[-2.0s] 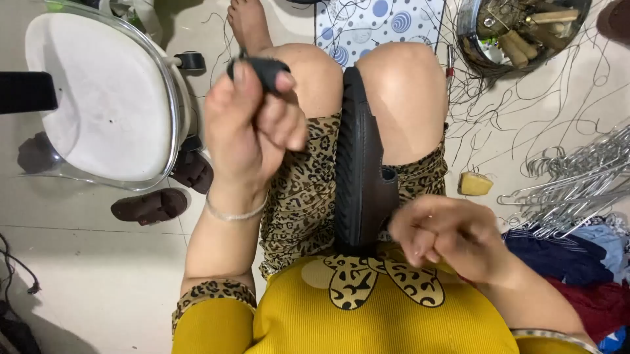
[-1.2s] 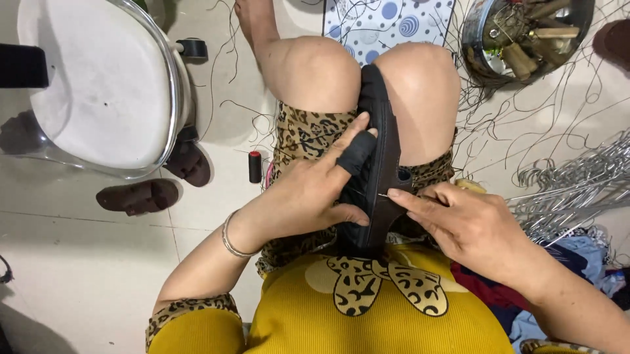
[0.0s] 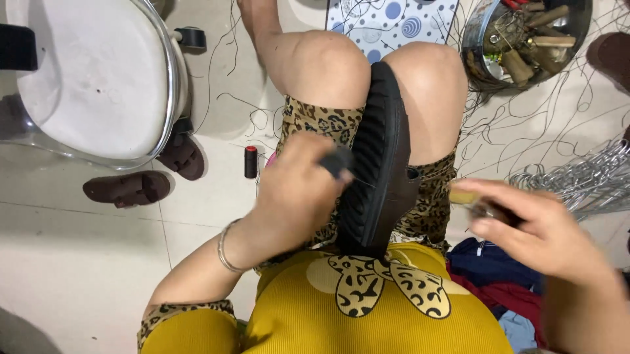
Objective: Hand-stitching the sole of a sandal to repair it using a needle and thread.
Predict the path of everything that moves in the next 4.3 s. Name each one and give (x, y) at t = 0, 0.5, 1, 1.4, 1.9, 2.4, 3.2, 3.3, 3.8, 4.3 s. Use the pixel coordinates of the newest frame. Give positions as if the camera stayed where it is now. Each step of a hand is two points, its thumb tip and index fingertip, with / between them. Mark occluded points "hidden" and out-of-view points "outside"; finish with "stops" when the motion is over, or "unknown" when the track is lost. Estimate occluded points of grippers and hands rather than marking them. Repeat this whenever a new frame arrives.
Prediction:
dark brown sandal with black sole: (382, 160) (387, 159) (379, 174) (379, 174) (383, 155) (371, 162) (380, 161) stops
wooden-handled stitching awl: (490, 211) (462, 206) (481, 209) (501, 210) (422, 197) (445, 211) outside (624, 148) (456, 229) (509, 158)
dark stitching thread: (362, 182) (428, 163) (418, 164) hidden hidden hidden hidden hidden (433, 205) (431, 166)
left hand: (350, 169)/(328, 167) (402, 214)/(374, 216) (338, 182)/(335, 151) (288, 157)/(279, 126) (403, 250)/(364, 247) (377, 219)/(351, 220) (330, 183)/(314, 194) (335, 206)/(309, 220) (393, 141)/(369, 146) (246, 61)/(237, 70)
right hand: (475, 226)/(456, 189) (428, 210)/(423, 213) (445, 212)/(438, 216) (519, 183)/(511, 189) (408, 201)/(411, 194) (413, 216)/(416, 219) outside (609, 126)/(629, 109) (431, 239)/(424, 231) (498, 141)/(522, 105)

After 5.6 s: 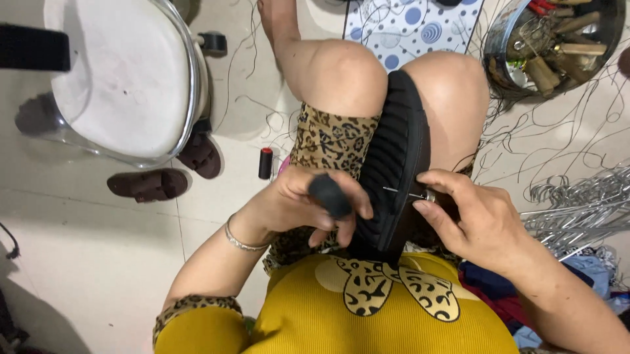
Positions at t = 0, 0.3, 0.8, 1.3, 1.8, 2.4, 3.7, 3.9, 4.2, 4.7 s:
wooden-handled stitching awl: (436, 198) (471, 201) (475, 253) (479, 229) (484, 208) (542, 162) (435, 188) (434, 191) (552, 224) (491, 190)
dark stitching thread: (372, 200) (418, 193) (418, 212) (428, 166) (436, 178) (458, 169) (376, 185) (387, 189) (450, 200) hidden
left hand: (334, 223)/(347, 219) (369, 199)/(368, 210) (321, 156)/(306, 124) (364, 193)/(354, 190) (367, 161)/(399, 158) (288, 12)/(295, 40) (370, 199)/(351, 197) (372, 185)/(375, 182) (377, 174)/(368, 179) (423, 204)/(413, 219)
right hand: (421, 207)/(427, 177) (475, 227)/(458, 188) (436, 259)/(424, 261) (438, 171)/(448, 176) (444, 209)/(444, 162) (507, 153)/(503, 143) (420, 197)/(429, 173) (419, 197)/(427, 177) (529, 236)/(517, 185) (462, 190)/(457, 199)

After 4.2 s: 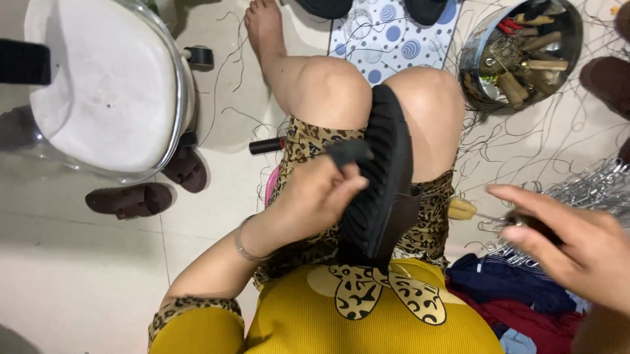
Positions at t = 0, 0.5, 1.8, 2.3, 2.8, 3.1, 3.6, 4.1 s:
wooden-handled stitching awl: (527, 224) (470, 194) (463, 223) (517, 170) (439, 193) (437, 195) (429, 187) (520, 209)
dark stitching thread: (433, 205) hidden (433, 192) (436, 166) (443, 163) (443, 163) (458, 153) (436, 166)
left hand: (363, 182)/(355, 186) (409, 209)/(399, 223) (389, 144)/(375, 153) (269, 41)/(272, 74) (377, 213)/(386, 116) (382, 208)/(388, 122) (355, 219)/(362, 207) (357, 169)/(354, 151)
right hand: (507, 236)/(493, 189) (444, 195)/(440, 204) (437, 229)/(432, 218) (493, 151)/(483, 146) (431, 208)/(410, 185) (449, 212)/(404, 187) (410, 198)/(420, 167) (489, 223)/(470, 173)

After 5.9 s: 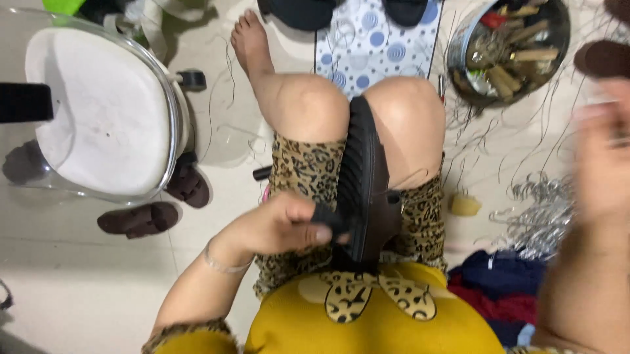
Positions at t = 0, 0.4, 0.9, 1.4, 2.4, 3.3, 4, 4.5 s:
wooden-handled stitching awl: hidden (445, 210) (500, 155) (414, 186) (499, 193) hidden (429, 208) hidden
dark stitching thread: (413, 177) (334, 111) (419, 157) (423, 151) (418, 152) (418, 147) (423, 149) (419, 174)
left hand: (331, 240)/(343, 240) (316, 50)/(331, 41) (204, 67)/(191, 58) (362, 210)/(361, 124) (345, 180)/(325, 187) (322, 166)/(319, 148) (337, 173)/(338, 159) (338, 201)/(307, 210)
right hand: (594, 106)/(601, 86) (420, 216)/(412, 215) (493, 142)/(499, 99) (422, 196)/(385, 179) (484, 198)/(466, 163) (430, 224)/(418, 217) (409, 207)/(406, 193) outside

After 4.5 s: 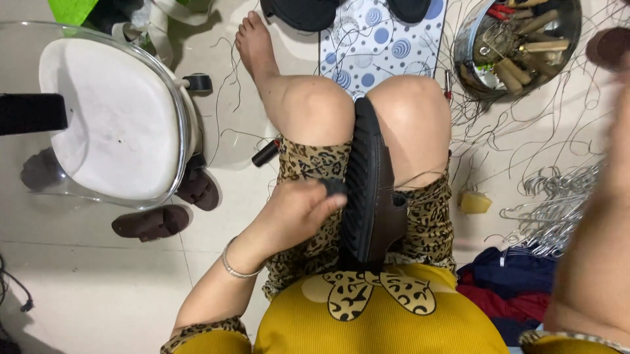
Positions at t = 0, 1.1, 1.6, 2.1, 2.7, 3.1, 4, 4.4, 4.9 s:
wooden-handled stitching awl: hidden hidden (422, 180) (401, 176) (403, 178) (399, 183) (439, 203) (397, 180) (394, 184)
dark stitching thread: (423, 177) (423, 163) (429, 153) (429, 153) (347, 196) (345, 187) (394, 225) (345, 192) (359, 192)
left hand: (343, 204)/(312, 214) (225, 78)/(207, 78) (368, 210)/(360, 128) (360, 200)/(340, 159) (338, 204)/(309, 208) (333, 181)/(315, 134) (363, 172)/(342, 167) (320, 211)/(316, 205) (362, 196)/(360, 167)
right hand: outside (482, 153)/(478, 122) (434, 192)/(391, 175) (388, 187)/(388, 168) (394, 189)/(396, 159) (382, 185)/(391, 169) (343, 271)/(341, 280) (373, 186)/(389, 174) (392, 192)/(390, 169)

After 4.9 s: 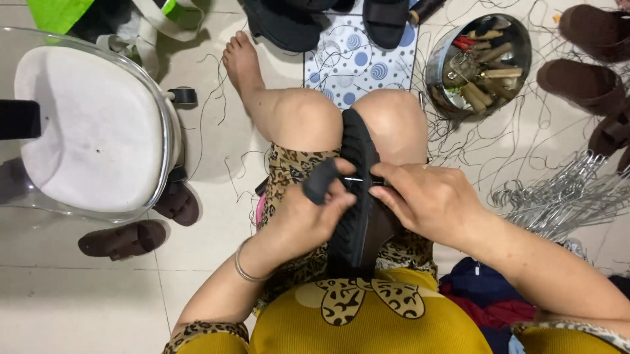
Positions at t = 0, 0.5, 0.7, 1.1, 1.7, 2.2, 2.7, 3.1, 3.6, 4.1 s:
wooden-handled stitching awl: (381, 182) (443, 192) (443, 203) (396, 190) (422, 190) (429, 183) (466, 156) hidden hidden hidden
dark stitching thread: (350, 187) (397, 178) (394, 184) (374, 194) (381, 189) (426, 124) (408, 161) (420, 174) stops
left hand: (351, 194)/(350, 167) (334, 163)/(326, 131) (323, 166)/(317, 139) (321, 159)/(321, 139) (344, 220)/(346, 214) (296, 177)/(316, 188) (287, 195)/(292, 209) (370, 295)/(334, 227) (357, 265)/(341, 211) (338, 226)/(327, 171)
right hand: (379, 190)/(377, 169) (431, 188)/(421, 183) (418, 216)/(411, 219) (386, 187)/(389, 177) (389, 195)/(381, 177) (398, 183)/(389, 197) (434, 141)/(425, 149) (368, 227)/(369, 195) (367, 232)/(366, 207) (423, 213)/(412, 189)

